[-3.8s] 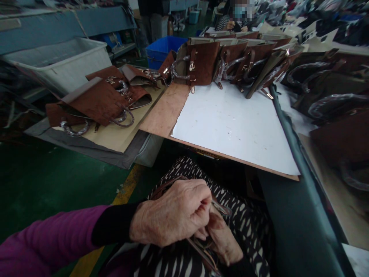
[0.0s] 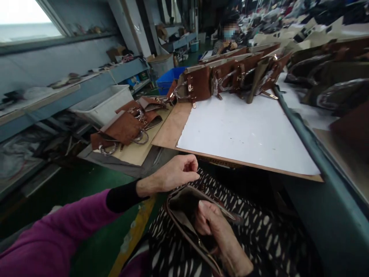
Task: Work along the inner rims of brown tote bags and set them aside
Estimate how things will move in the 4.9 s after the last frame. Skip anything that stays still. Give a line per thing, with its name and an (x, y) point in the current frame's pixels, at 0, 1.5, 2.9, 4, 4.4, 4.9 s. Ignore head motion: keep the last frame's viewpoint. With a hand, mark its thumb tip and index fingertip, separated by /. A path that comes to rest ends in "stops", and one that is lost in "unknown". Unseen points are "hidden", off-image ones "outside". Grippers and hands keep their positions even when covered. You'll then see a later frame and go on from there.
brown leather tote bag: (193, 223) (174, 193) (190, 189) (191, 190) (188, 187) (189, 186)
left hand: (200, 179)/(196, 177) (166, 162)/(174, 165) (180, 162)/(181, 164) (181, 167)/(181, 168) (180, 166)/(178, 166) (180, 161)/(179, 164)
right hand: (200, 200)/(204, 224) (190, 194)/(195, 177) (213, 188)/(209, 175) (220, 188)/(211, 179) (213, 188)/(213, 169) (210, 175)/(209, 170)

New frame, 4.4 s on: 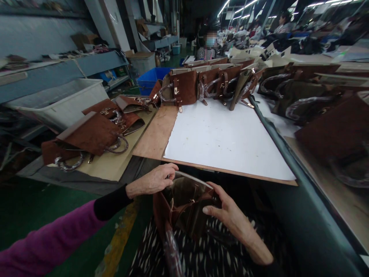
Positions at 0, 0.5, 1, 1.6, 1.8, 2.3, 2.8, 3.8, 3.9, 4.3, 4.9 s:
brown leather tote bag: (182, 208) (182, 206) (182, 206) (181, 207) (181, 207) (180, 207) (178, 208) (176, 209) (176, 209) (176, 213) (189, 211)
left hand: (170, 182)/(169, 183) (170, 177)/(170, 180) (170, 175)/(170, 178) (170, 176)/(170, 179) (168, 175)/(169, 179) (168, 176)/(169, 179) (170, 177)/(171, 180) (167, 177)/(169, 179) (167, 177)/(168, 179) (167, 178)/(167, 181) (186, 188)/(181, 158)
right hand: (208, 206)/(206, 182) (204, 190)/(202, 183) (205, 188)/(202, 189) (204, 184)/(200, 185) (201, 181)/(199, 183) (198, 179)/(197, 182) (191, 177)/(191, 181) (181, 175)/(179, 178) (179, 175)/(177, 177) (176, 178)/(174, 179) (196, 178)/(196, 182)

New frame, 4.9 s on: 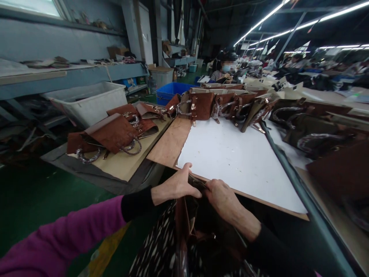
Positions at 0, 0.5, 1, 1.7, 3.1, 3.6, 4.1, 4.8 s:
brown leather tote bag: (199, 223) (192, 231) (198, 229) (199, 231) (195, 230) (193, 229) (193, 232) (188, 234)
left hand: (199, 199)/(195, 169) (178, 190)/(188, 193) (188, 191)/(200, 193) (191, 187)/(193, 191) (188, 186)/(189, 187) (183, 188)/(189, 178) (186, 187)/(191, 180) (177, 200)/(177, 182)
right hand: (207, 191)/(207, 196) (210, 201)/(215, 208) (205, 197)/(208, 202) (204, 200)/(204, 196) (199, 188)/(194, 189) (199, 188)/(192, 190) (190, 188)/(186, 191) (185, 190)/(180, 193)

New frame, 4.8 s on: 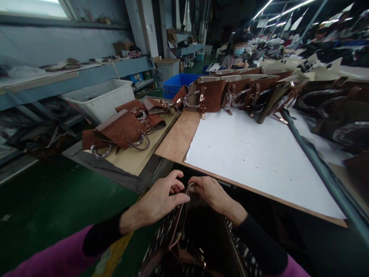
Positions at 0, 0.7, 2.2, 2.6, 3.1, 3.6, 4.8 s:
brown leather tote bag: (199, 235) (191, 209) (219, 246) (218, 248) (217, 247) (217, 249) (220, 247)
left hand: (186, 199)/(186, 180) (162, 179)/(175, 170) (193, 195)/(197, 198) (192, 192)/(194, 196) (192, 192)/(193, 193) (212, 209)/(211, 209) (204, 207)/(206, 206)
right hand: (194, 187)/(189, 191) (204, 189)/(205, 194) (227, 222)/(233, 231) (227, 222)/(232, 232) (227, 222)/(231, 231) (228, 223)/(234, 232) (229, 216)/(232, 225)

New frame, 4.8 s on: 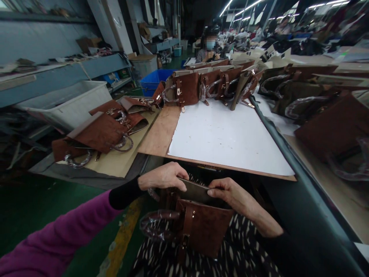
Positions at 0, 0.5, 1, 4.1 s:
brown leather tote bag: (202, 219) (197, 217) (197, 221) (193, 209)
left hand: (186, 189)/(188, 188) (181, 183)/(181, 188) (182, 185)/(183, 188) (160, 192)/(175, 184)
right hand: (208, 192)/(211, 199) (202, 185)/(203, 193) (192, 185)/(194, 194) (261, 211)/(262, 186)

